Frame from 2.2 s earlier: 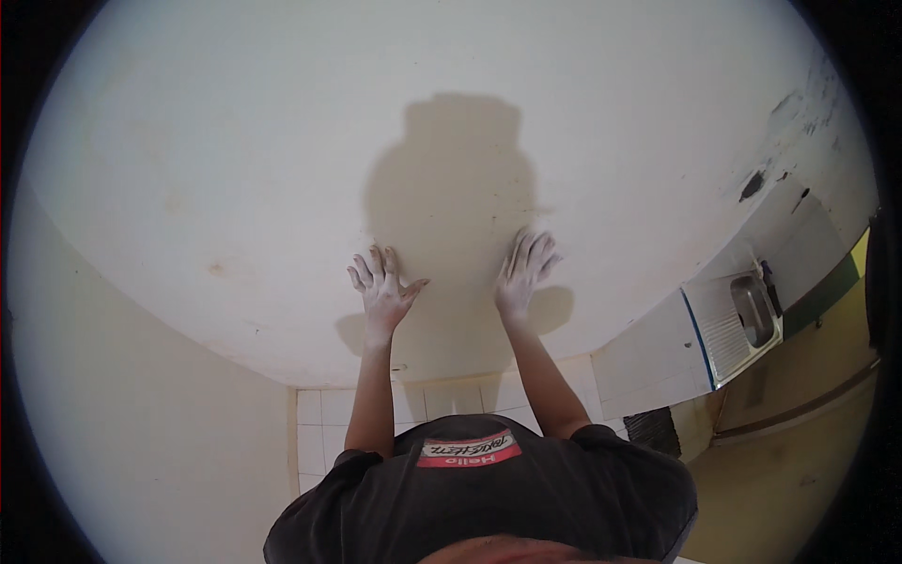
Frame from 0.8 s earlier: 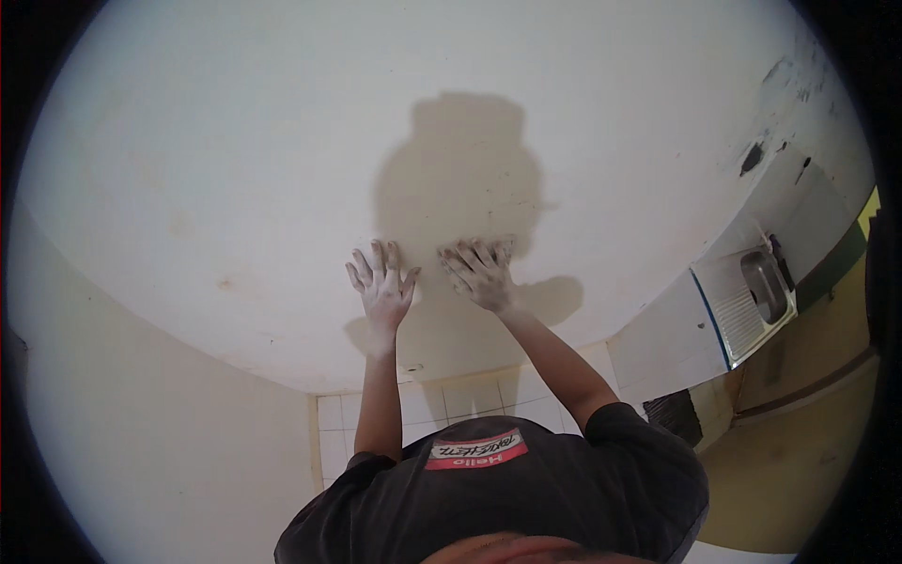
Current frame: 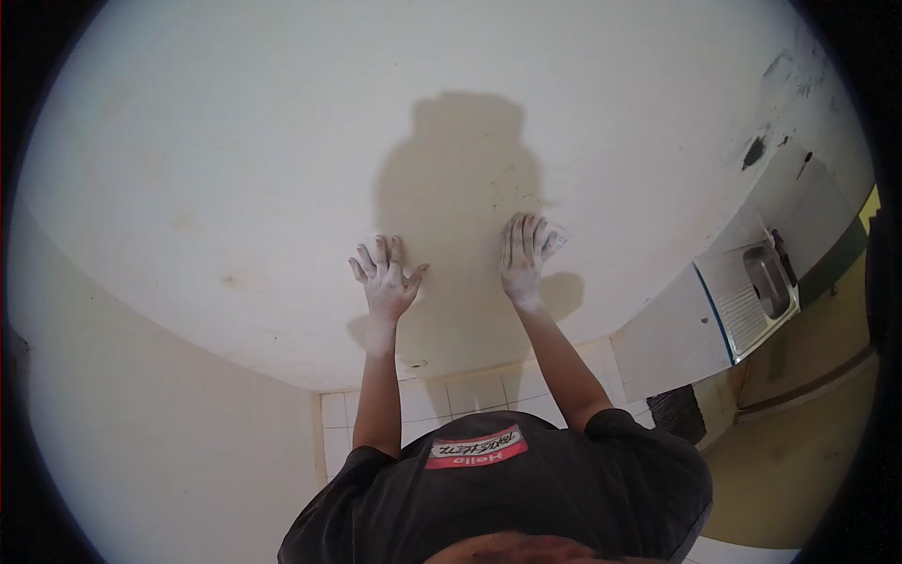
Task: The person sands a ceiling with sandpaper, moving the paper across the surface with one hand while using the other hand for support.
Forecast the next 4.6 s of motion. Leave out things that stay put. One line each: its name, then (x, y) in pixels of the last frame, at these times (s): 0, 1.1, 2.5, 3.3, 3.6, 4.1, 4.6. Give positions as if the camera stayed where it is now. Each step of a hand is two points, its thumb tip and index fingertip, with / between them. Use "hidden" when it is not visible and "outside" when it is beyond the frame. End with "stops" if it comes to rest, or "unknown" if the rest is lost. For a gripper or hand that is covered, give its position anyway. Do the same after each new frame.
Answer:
folded sandpaper sheet: (533, 238) (526, 237) (525, 267) (511, 266) (555, 259) (539, 260) (522, 261)
right hand: (500, 248)/(508, 221) (497, 244)/(510, 218) (497, 276)/(502, 251) (492, 273)/(507, 251) (528, 261)/(545, 240) (518, 267)/(529, 246) (506, 271)/(510, 247)

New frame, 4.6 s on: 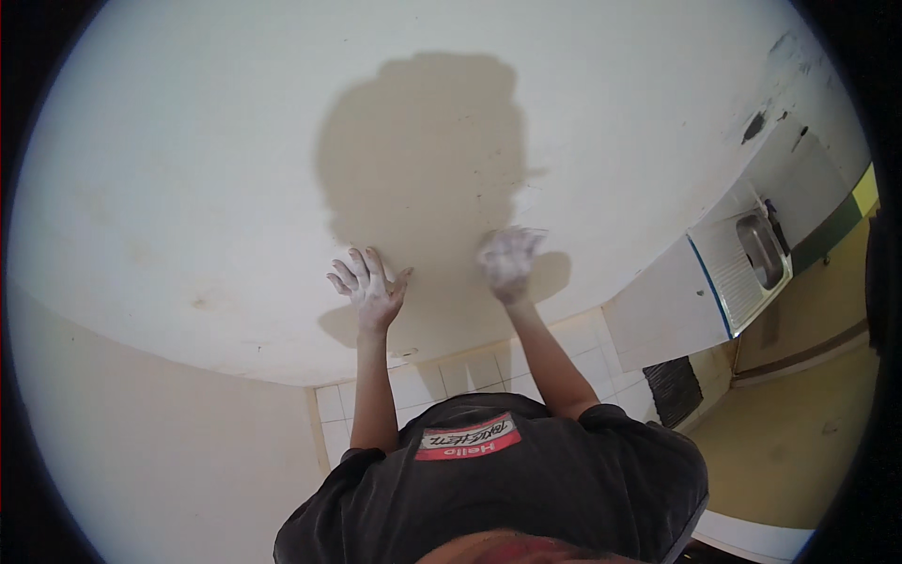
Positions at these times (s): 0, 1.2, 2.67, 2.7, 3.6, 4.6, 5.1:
folded sandpaper sheet: (510, 247) (544, 218) (498, 251) (515, 246) (506, 206) (537, 227) (528, 247)
right hand: (493, 258)/(496, 233) (512, 219)/(531, 192) (473, 265)/(477, 238) (490, 256)/(498, 230) (479, 223)/(491, 192) (510, 232)/(527, 203) (500, 254)/(502, 229)

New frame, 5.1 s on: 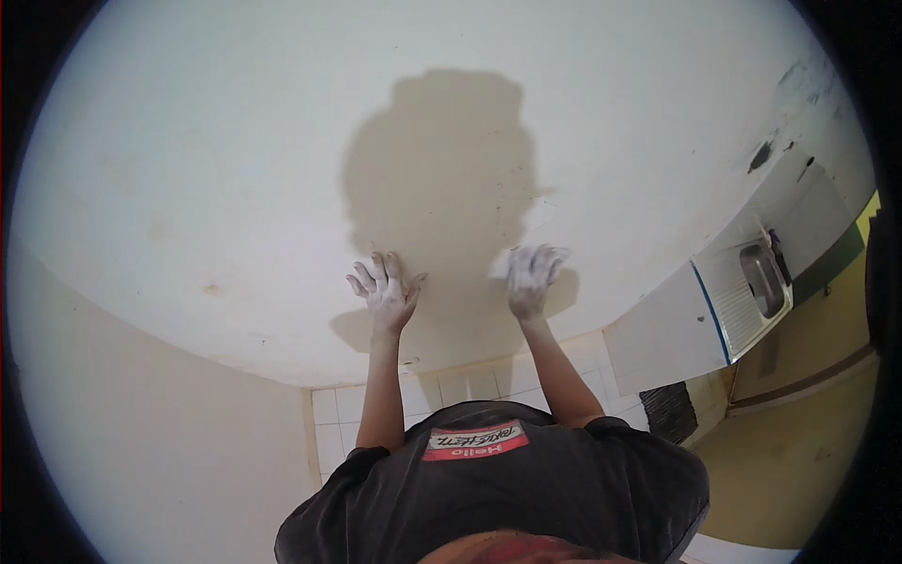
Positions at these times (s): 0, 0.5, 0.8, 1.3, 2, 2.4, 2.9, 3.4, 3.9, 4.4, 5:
folded sandpaper sheet: (534, 264) (455, 305) (445, 324) (409, 343) (387, 266) (392, 273) (386, 260) (400, 256) (359, 251) (337, 254) (360, 258)
left hand: (418, 277)/(385, 252) (415, 280)/(383, 255) (427, 323)/(401, 294) (421, 356)/(412, 333) (375, 275)/(377, 246) (375, 285)/(383, 258) (385, 277)/(385, 244) (408, 275)/(402, 237) (383, 259)/(359, 232) (372, 259)/(339, 238) (382, 265)/(360, 243)
right hand: (507, 269)/(511, 245) (445, 320)/(435, 297) (451, 336)/(444, 321) (467, 304)/(468, 280) (455, 217)/(445, 188) (453, 219)/(442, 190) (455, 222)/(445, 194) (451, 220)/(438, 200) (456, 224)/(446, 203) (460, 230)/(449, 209) (464, 232)/(451, 212)

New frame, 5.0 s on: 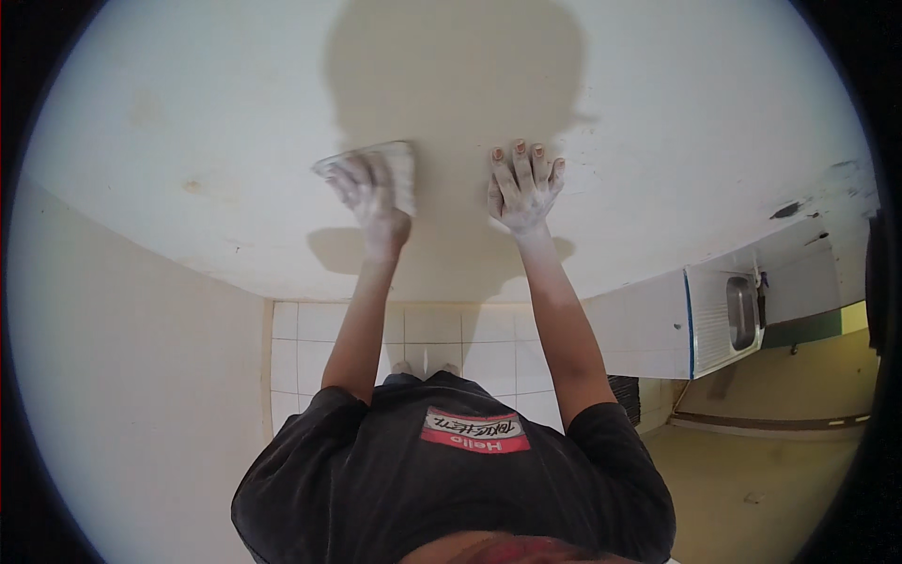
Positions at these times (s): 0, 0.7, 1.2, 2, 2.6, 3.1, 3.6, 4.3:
folded sandpaper sheet: (372, 173) (415, 183) (433, 182) (524, 196) (531, 202) (527, 210) (529, 249) (502, 256)
left hand: (394, 186)/(377, 156) (421, 198)/(416, 165) (452, 202)/(451, 167) (529, 212)/(538, 181) (527, 219)/(546, 191) (528, 224)/(536, 195) (523, 252)/(538, 236) (501, 265)/(513, 253)
right hand: (498, 174)/(492, 149) (501, 198)/(506, 174) (552, 206)/(559, 182) (565, 209)/(574, 187) (579, 225)/(584, 203) (567, 232)/(573, 214) (567, 242)/(580, 224) (549, 252)/(564, 240)

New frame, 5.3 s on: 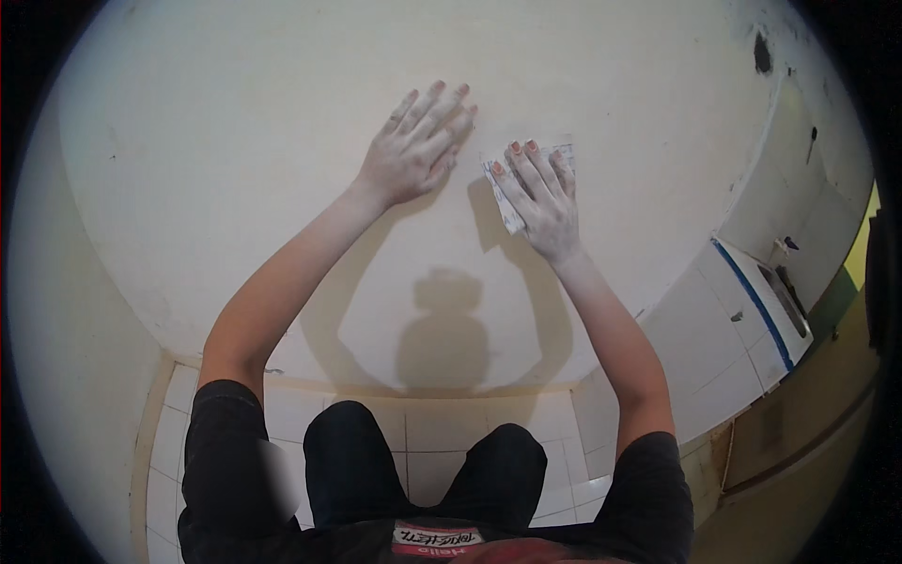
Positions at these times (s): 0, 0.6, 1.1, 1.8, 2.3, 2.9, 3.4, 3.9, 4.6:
folded sandpaper sheet: (531, 183) (537, 122) (547, 107) (563, 96) (496, 228) (513, 192) (494, 235) (463, 300) (466, 291)
left hand: (453, 158)/(475, 121) (430, 149)/(450, 109) (428, 150)/(451, 109) (428, 155)/(453, 111) (418, 193)/(431, 155) unknown
right hand: (514, 199)/(495, 166) (530, 150)/(501, 117) (540, 144)/(506, 116) (542, 124)/(521, 89) (473, 243)/(472, 210) (485, 203)/(497, 172) (467, 240)/(476, 210) (442, 298)/(450, 275) (442, 294)/(450, 267)

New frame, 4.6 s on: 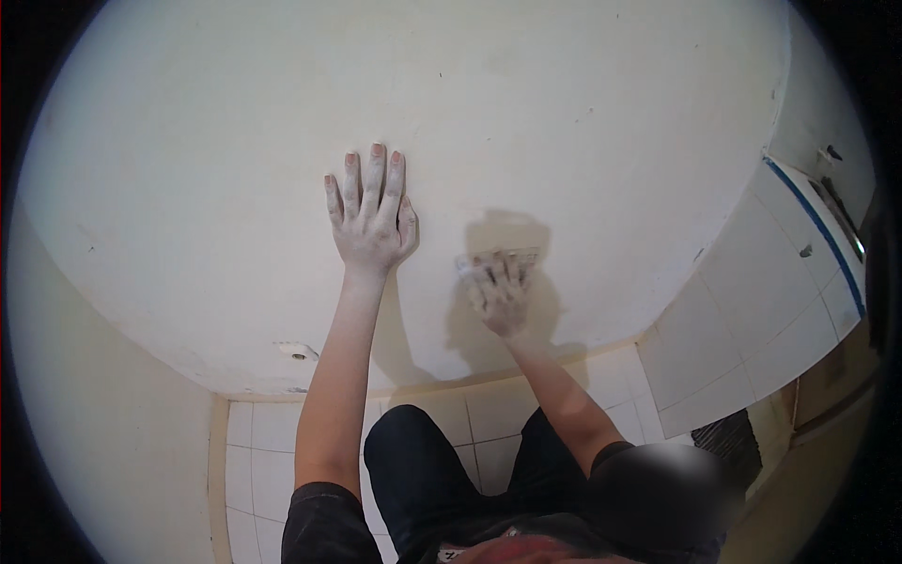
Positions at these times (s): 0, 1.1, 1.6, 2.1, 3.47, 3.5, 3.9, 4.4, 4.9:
folded sandpaper sheet: (498, 274) (474, 259) (480, 227) (524, 210) (491, 264) (502, 264) (479, 227) (526, 196) (574, 198)
right hand: (471, 283)/(472, 251) (460, 278)/(453, 245) (460, 250)/(456, 211) (487, 229)/(494, 192) (478, 282)/(463, 251) (488, 282)/(475, 252) (463, 254)/(454, 217) (494, 216)/(499, 174) (540, 219)/(545, 180)

